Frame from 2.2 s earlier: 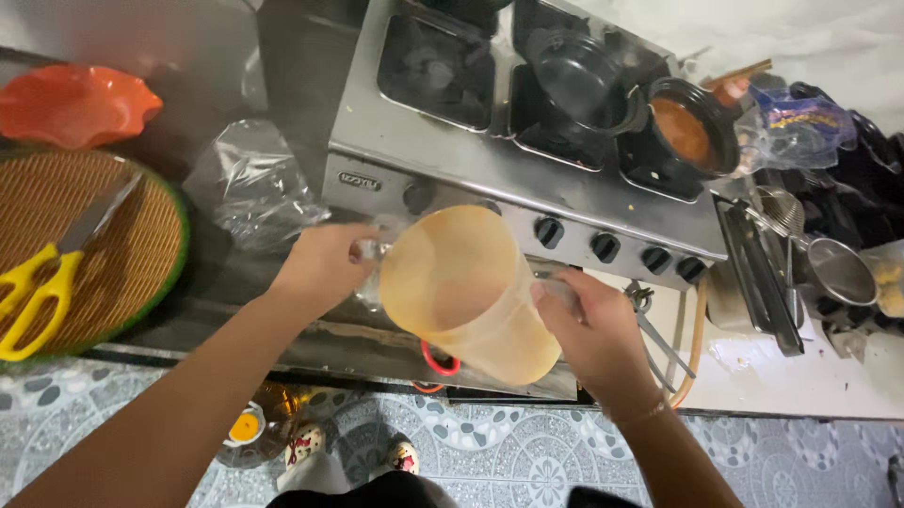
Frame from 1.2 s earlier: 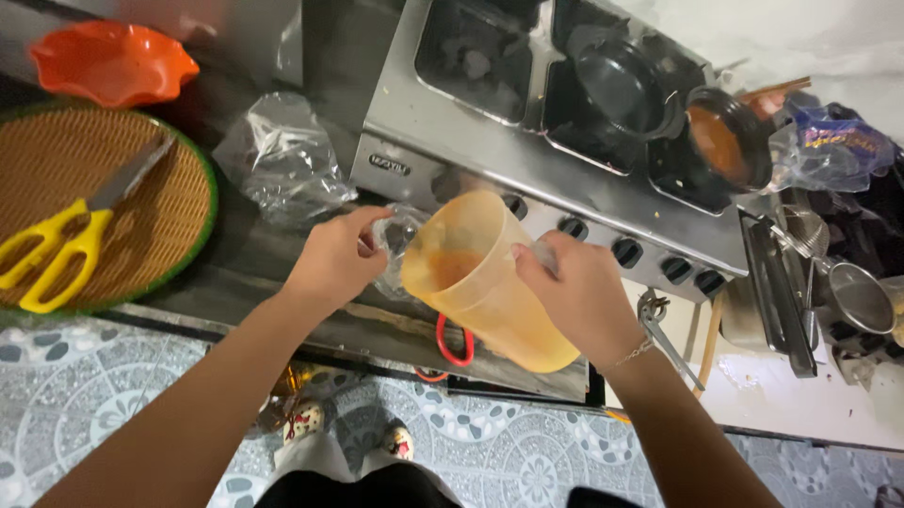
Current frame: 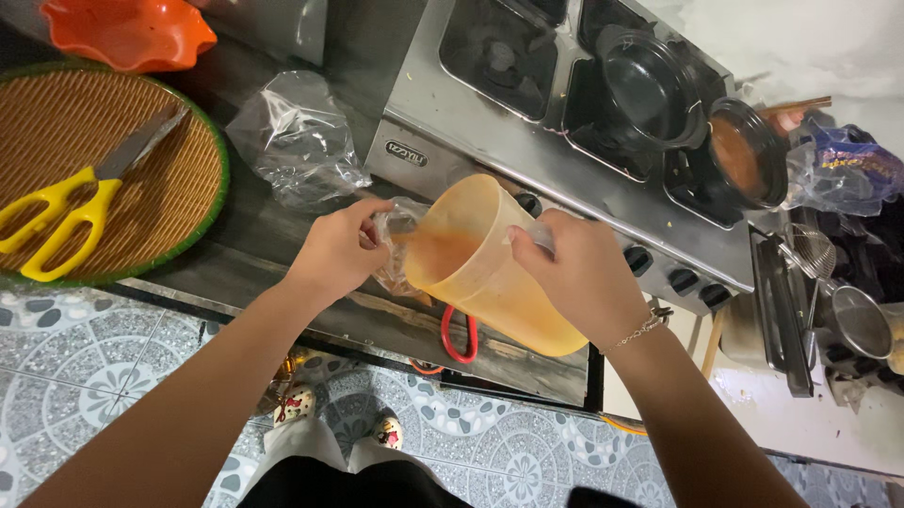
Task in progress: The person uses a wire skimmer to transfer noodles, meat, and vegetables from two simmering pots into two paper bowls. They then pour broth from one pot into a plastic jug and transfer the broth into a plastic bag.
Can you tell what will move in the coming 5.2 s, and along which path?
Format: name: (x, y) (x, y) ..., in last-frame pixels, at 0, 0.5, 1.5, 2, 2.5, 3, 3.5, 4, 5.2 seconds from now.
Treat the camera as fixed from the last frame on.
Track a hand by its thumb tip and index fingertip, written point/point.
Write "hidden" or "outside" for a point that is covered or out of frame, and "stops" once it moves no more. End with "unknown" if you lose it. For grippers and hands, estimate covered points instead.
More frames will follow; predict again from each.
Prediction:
translucent yellow plastic jug: (490, 267) (490, 264) (488, 251) (492, 244) (493, 237) (495, 235) (495, 228) (494, 223) (504, 202)
left hand: (384, 251)/(388, 207) (383, 255)/(389, 206) (388, 251)/(390, 198) (388, 248)/(391, 198) (388, 248)/(393, 197) (389, 245)/(395, 193) (386, 249)/(396, 187) (390, 240)/(394, 179) (383, 240)/(380, 184)
right hand: (512, 238)/(539, 249) (508, 234)/(540, 241) (505, 210)/(555, 229) (505, 206)/(550, 222) (503, 205)/(544, 215) (502, 202)/(540, 205) (497, 197)/(540, 202) (491, 195)/(534, 198) (476, 195)/(527, 191)

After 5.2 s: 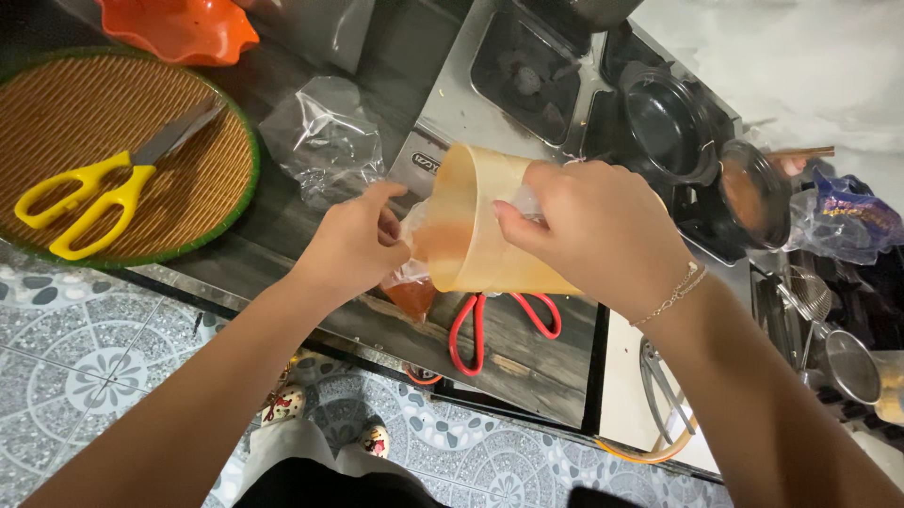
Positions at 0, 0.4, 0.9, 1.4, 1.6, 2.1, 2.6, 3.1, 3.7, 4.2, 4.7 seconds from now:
translucent yellow plastic jug: (530, 222) (535, 215) (541, 212) (632, 311) (630, 300) (639, 302) (666, 325) (679, 334) stops
small clear plastic broth bag: (411, 265) (411, 265) (411, 266) (417, 258) (411, 254) (422, 256) (432, 259) (438, 256) (439, 259) (534, 257) outside
left hand: (400, 247)/(401, 193) (398, 248)/(397, 191) (405, 248)/(400, 211) (392, 232)/(394, 219) (385, 223)/(388, 208) (404, 212)/(404, 199) (417, 213)/(419, 199) (429, 208)/(433, 191) (455, 200)/(465, 192) (566, 186)/(573, 181) outside
right hand: (502, 213)/(550, 212) (491, 213)/(544, 213) (513, 241)/(549, 236) (681, 375)/(650, 377) (661, 377)/(639, 367) (662, 375)/(657, 365) (656, 385)/(664, 395) (655, 405)/(675, 420) (484, 263)/(492, 256) (624, 271)/(621, 256) outside

